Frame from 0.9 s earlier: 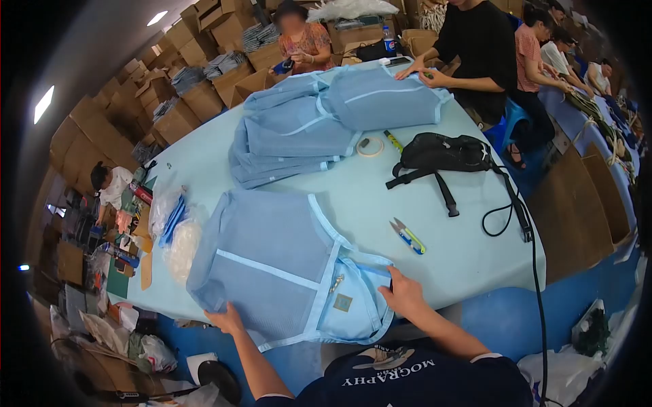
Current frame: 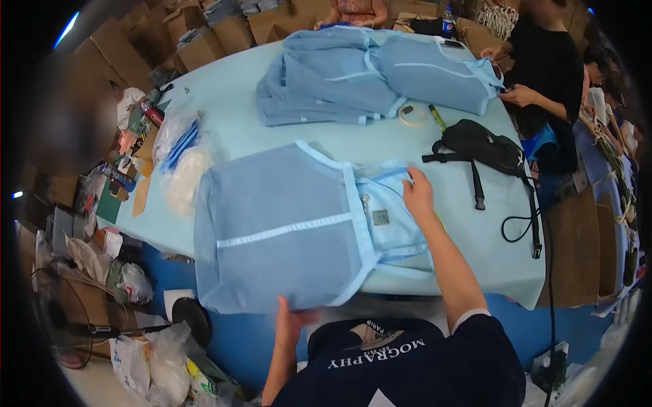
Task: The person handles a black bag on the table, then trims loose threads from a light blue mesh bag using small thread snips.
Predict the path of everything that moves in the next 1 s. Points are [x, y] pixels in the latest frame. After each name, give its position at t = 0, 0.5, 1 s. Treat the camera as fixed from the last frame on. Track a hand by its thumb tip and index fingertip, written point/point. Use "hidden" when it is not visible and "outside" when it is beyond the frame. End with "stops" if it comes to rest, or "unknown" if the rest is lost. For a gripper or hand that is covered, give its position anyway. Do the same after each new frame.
light blue mesh bag: [311, 226] [330, 224] [326, 225]
left hand: [293, 300]/[302, 297] [321, 204]/[320, 198] [343, 180]/[344, 169]
right hand: [406, 183]/[407, 171] [433, 235]/[435, 225] [544, 252]/[546, 249]

